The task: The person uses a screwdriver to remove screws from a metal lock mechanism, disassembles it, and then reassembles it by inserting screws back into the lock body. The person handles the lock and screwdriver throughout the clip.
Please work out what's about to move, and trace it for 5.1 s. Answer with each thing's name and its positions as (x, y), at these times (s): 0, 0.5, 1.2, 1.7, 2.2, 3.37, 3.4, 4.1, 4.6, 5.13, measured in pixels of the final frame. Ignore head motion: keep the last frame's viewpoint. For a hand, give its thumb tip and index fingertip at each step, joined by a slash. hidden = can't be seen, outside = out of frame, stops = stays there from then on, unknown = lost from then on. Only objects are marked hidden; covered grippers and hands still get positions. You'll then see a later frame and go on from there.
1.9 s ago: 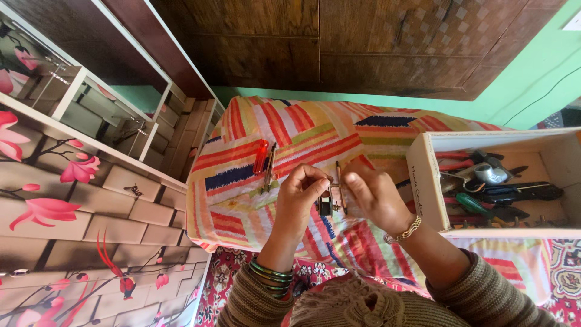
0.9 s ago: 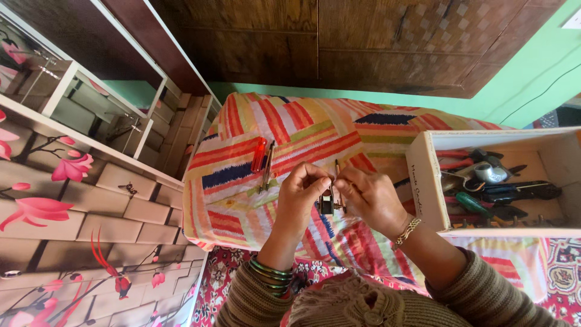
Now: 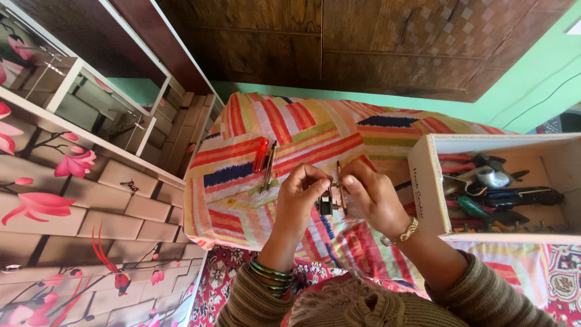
yellow cloth: hidden (363, 192) hidden hidden (351, 191) (351, 191) (349, 191) (354, 203) (358, 212) (351, 204)
right hand: (343, 181)/(344, 179) (344, 191)/(347, 176) (346, 182)/(344, 187) (343, 184)/(344, 179) (339, 188)/(344, 182) (338, 186)/(339, 178) (337, 188)/(339, 180) (333, 188)/(335, 185) (338, 178)/(339, 193) (331, 191)/(334, 186)

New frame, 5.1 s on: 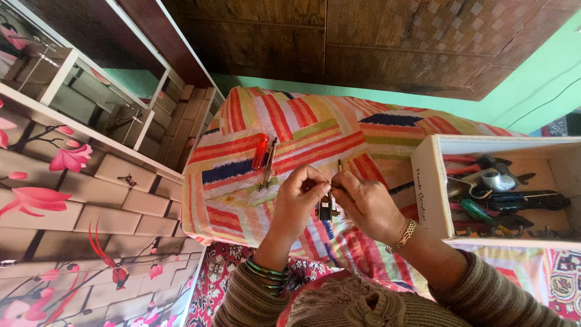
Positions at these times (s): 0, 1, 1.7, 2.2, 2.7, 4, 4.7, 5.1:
small metal lock mechanism: (326, 207) (328, 202) (341, 187) (325, 186) (281, 198) (260, 217) (286, 228) (295, 225)
yellow cloth: (352, 206) (337, 192) (362, 180) (358, 181) (324, 187) (268, 237) (284, 208) (310, 237)
left hand: (328, 185)/(323, 186) (323, 179)/(320, 178) (339, 194)/(341, 187) (318, 195)/(323, 189) (278, 209)/(280, 199) (245, 198)/(266, 204) (273, 198)/(286, 207) (290, 205)/(287, 206)
right hand: (332, 192)/(335, 187) (340, 189)/(330, 174) (361, 172)/(360, 169) (371, 168)/(368, 163) (332, 179)/(327, 172) (271, 228)/(263, 220) (293, 215)/(291, 205) (299, 205)/(295, 209)

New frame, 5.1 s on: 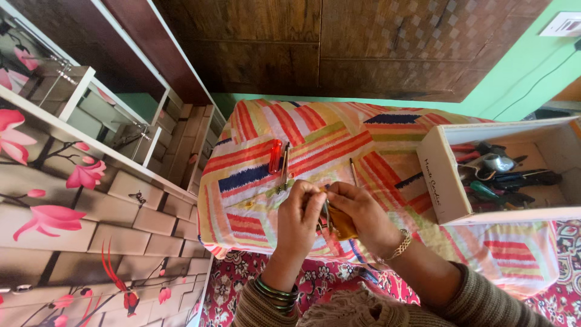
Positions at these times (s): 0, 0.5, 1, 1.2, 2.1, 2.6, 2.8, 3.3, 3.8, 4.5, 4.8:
small metal lock mechanism: (325, 213) (338, 200) (323, 193) (317, 198) (314, 205) (312, 206) (315, 204) (315, 205) (315, 211) (319, 229) (322, 231)
yellow cloth: (341, 223) (335, 205) (327, 206) (347, 177) (324, 187) (324, 202) (330, 198) (352, 186) (351, 205) (354, 221) (359, 222)
left hand: (320, 193)/(316, 196) (315, 192)/(310, 179) (313, 199)/(317, 198) (305, 197)/(310, 197) (311, 196)/(307, 195) (313, 198)/(307, 195) (318, 197)/(311, 193) (311, 197)/(309, 191) (312, 205)/(309, 196) (313, 214)/(313, 213) (316, 214)/(316, 213)
right hand: (328, 193)/(323, 198) (333, 206)/(332, 184) (327, 208)/(319, 182) (348, 186)/(341, 166) (333, 196)/(325, 189) (328, 215)/(324, 188) (328, 205)/(328, 190) (352, 186)/(341, 180) (334, 221)/(328, 204) (333, 243)/(334, 226) (335, 248)/(337, 230)

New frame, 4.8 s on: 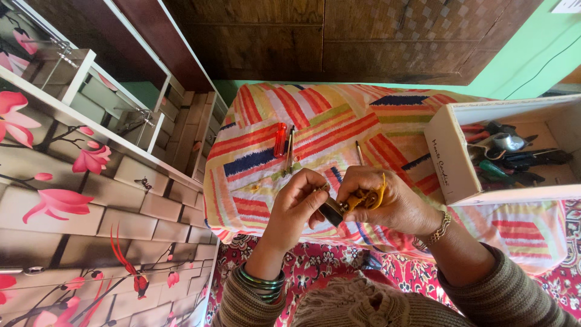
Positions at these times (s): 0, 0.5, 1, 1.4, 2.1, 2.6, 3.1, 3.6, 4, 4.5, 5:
small metal lock mechanism: (330, 208) (330, 204) (327, 190) (323, 177) (322, 203) (322, 208) (312, 202) (311, 204) (311, 201) (315, 187) (310, 180)
yellow cloth: (367, 197) (368, 195) (373, 154) (337, 170) (313, 177) (326, 183) (327, 186) (340, 172) (350, 182) (358, 188) (361, 196)
left hand: (323, 191)/(324, 190) (325, 185)/(327, 183) (320, 178)/(322, 172) (323, 173)/(322, 164) (320, 189)/(306, 170) (319, 189)/(308, 173) (302, 173)/(309, 169) (304, 177)/(311, 176) (319, 200)/(313, 185) (314, 198)/(320, 188) (322, 202)/(328, 185)
right hand: (343, 222)/(345, 205) (344, 216)/(347, 202) (368, 157)/(358, 144) (349, 169)/(329, 163) (324, 182)/(317, 172) (327, 172)/(323, 179) (331, 179)/(317, 172) (342, 165)/(331, 164) (352, 173)/(343, 171) (363, 178)/(354, 174) (374, 173)/(358, 177)

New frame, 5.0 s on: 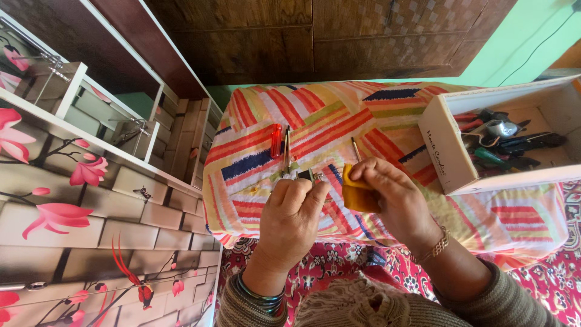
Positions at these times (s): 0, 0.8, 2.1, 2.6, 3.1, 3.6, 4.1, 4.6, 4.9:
small metal lock mechanism: (309, 178) (320, 192) (317, 179) (319, 184) (323, 198) (314, 191) (310, 180) (325, 166) (352, 155)
yellow cloth: (360, 191) (347, 209) (336, 189) (350, 171) (328, 178) (340, 169) (325, 173) (342, 164) (364, 136)
left hand: (321, 199)/(326, 181) (320, 200)/(316, 179) (319, 184)/(317, 183) (328, 189)/(315, 178) (337, 203)/(322, 187) (323, 193)/(311, 179) (323, 178)/(308, 167) (330, 166)/(319, 151) (342, 142)/(343, 142)
right hand: (371, 167)/(355, 173) (339, 180)/(332, 191) (338, 184)/(339, 176) (353, 164)/(347, 157) (336, 191)/(338, 187) (350, 153)/(347, 143) (326, 183)/(319, 172) (344, 164)/(331, 158) (364, 133)/(362, 124)

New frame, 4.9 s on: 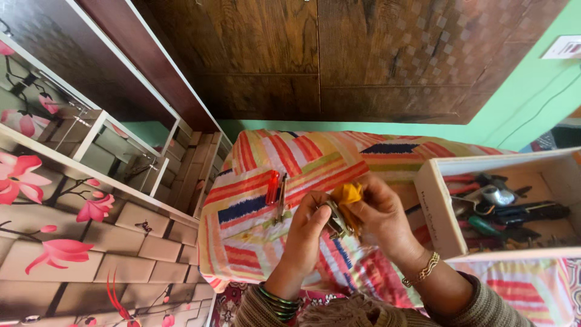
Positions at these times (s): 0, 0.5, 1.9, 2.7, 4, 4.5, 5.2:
small metal lock mechanism: (336, 220) (354, 203) (342, 194) (331, 192) (328, 183) (330, 180) (339, 190)
yellow cloth: (349, 202) (357, 181) (349, 211) (342, 201) (351, 209) (358, 199) (360, 176)
left hand: (325, 207)/(329, 204) (356, 191)/(345, 186) (328, 186)/(329, 177) (334, 193)/(329, 184) (337, 182)/(326, 177) (338, 186)/(329, 179) (346, 201)/(337, 186)
right hand: (349, 198)/(348, 190) (362, 184)/(360, 175) (351, 193)/(348, 186) (343, 196)/(343, 193) (342, 187)/(342, 187) (354, 176)/(347, 179) (354, 162)/(352, 161)

